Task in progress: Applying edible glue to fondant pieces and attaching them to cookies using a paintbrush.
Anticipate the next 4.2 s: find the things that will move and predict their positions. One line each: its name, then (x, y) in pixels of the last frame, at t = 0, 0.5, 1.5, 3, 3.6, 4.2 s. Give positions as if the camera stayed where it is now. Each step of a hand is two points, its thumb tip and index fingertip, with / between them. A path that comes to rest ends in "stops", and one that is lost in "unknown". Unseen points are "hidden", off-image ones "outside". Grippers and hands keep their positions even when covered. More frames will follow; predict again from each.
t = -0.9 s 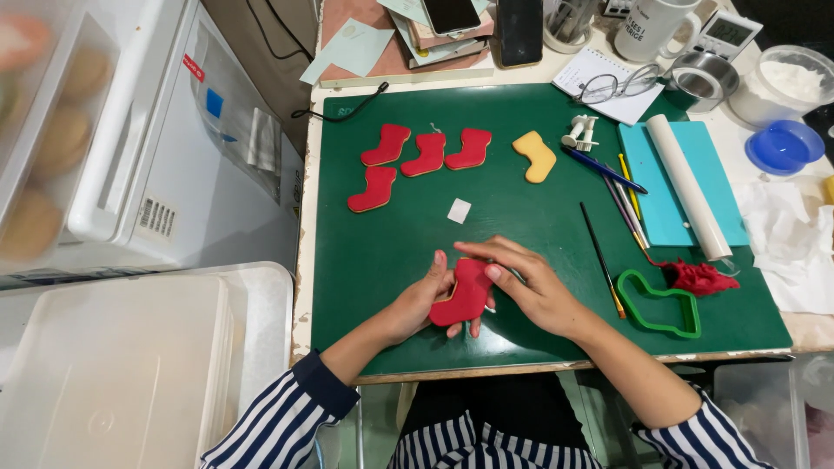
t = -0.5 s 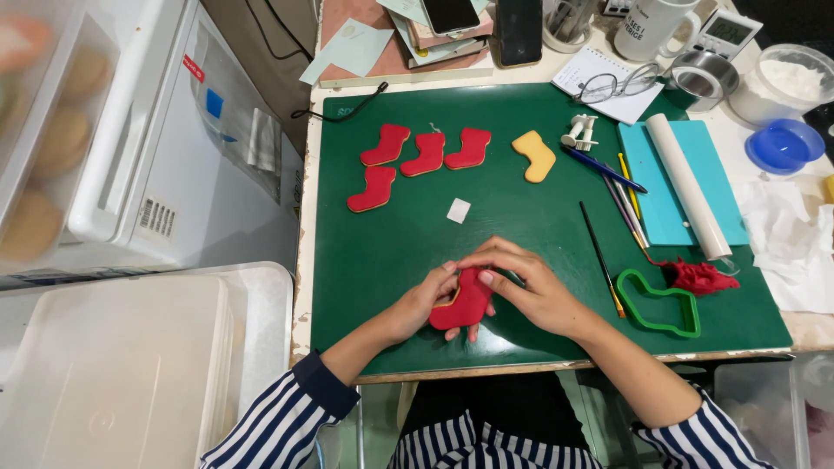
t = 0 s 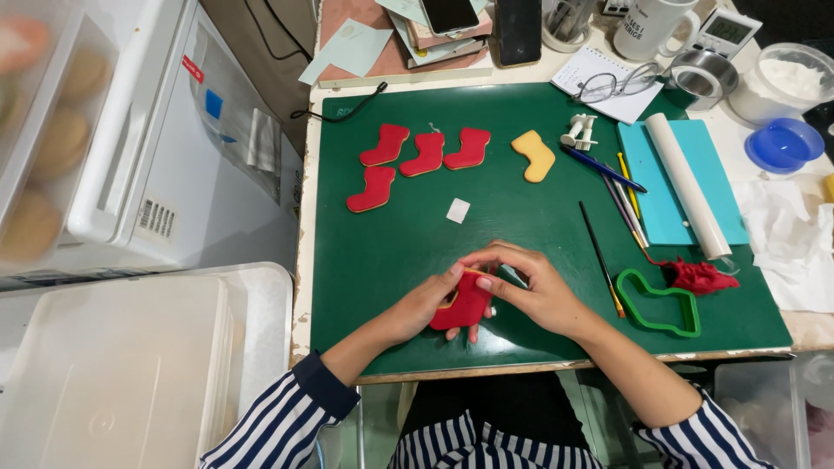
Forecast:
red fondant-covered stocking cookie: (465, 302) (469, 308) (478, 277) stops
left hand: (459, 267)/(489, 304) (457, 263)/(491, 319) (479, 285)/(482, 273) (467, 267)/(482, 271) (464, 268)/(479, 273) (456, 263)/(464, 272)
right hand: (475, 280)/(460, 262) (473, 275)/(463, 272) (479, 281)/(479, 265) (478, 276)/(464, 255) (490, 260)/(473, 264) (469, 309)/(463, 258)

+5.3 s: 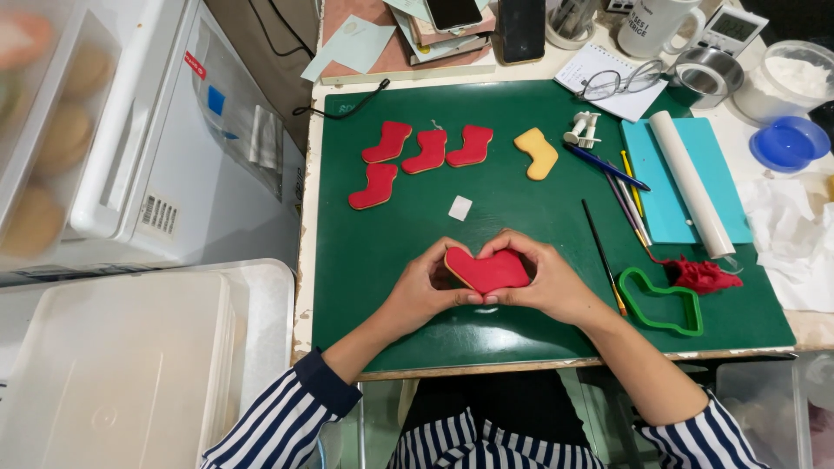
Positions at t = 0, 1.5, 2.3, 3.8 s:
red fondant-covered stocking cookie: (486, 272) (489, 274) (504, 218) (509, 230)
left hand: (483, 298)/(474, 258) (475, 303)/(475, 265) (481, 237)/(489, 201) (492, 247)/(501, 217)
right hand: (482, 304)/(481, 260) (512, 291)/(490, 244) (535, 231)/(521, 184) (527, 222)/(516, 214)

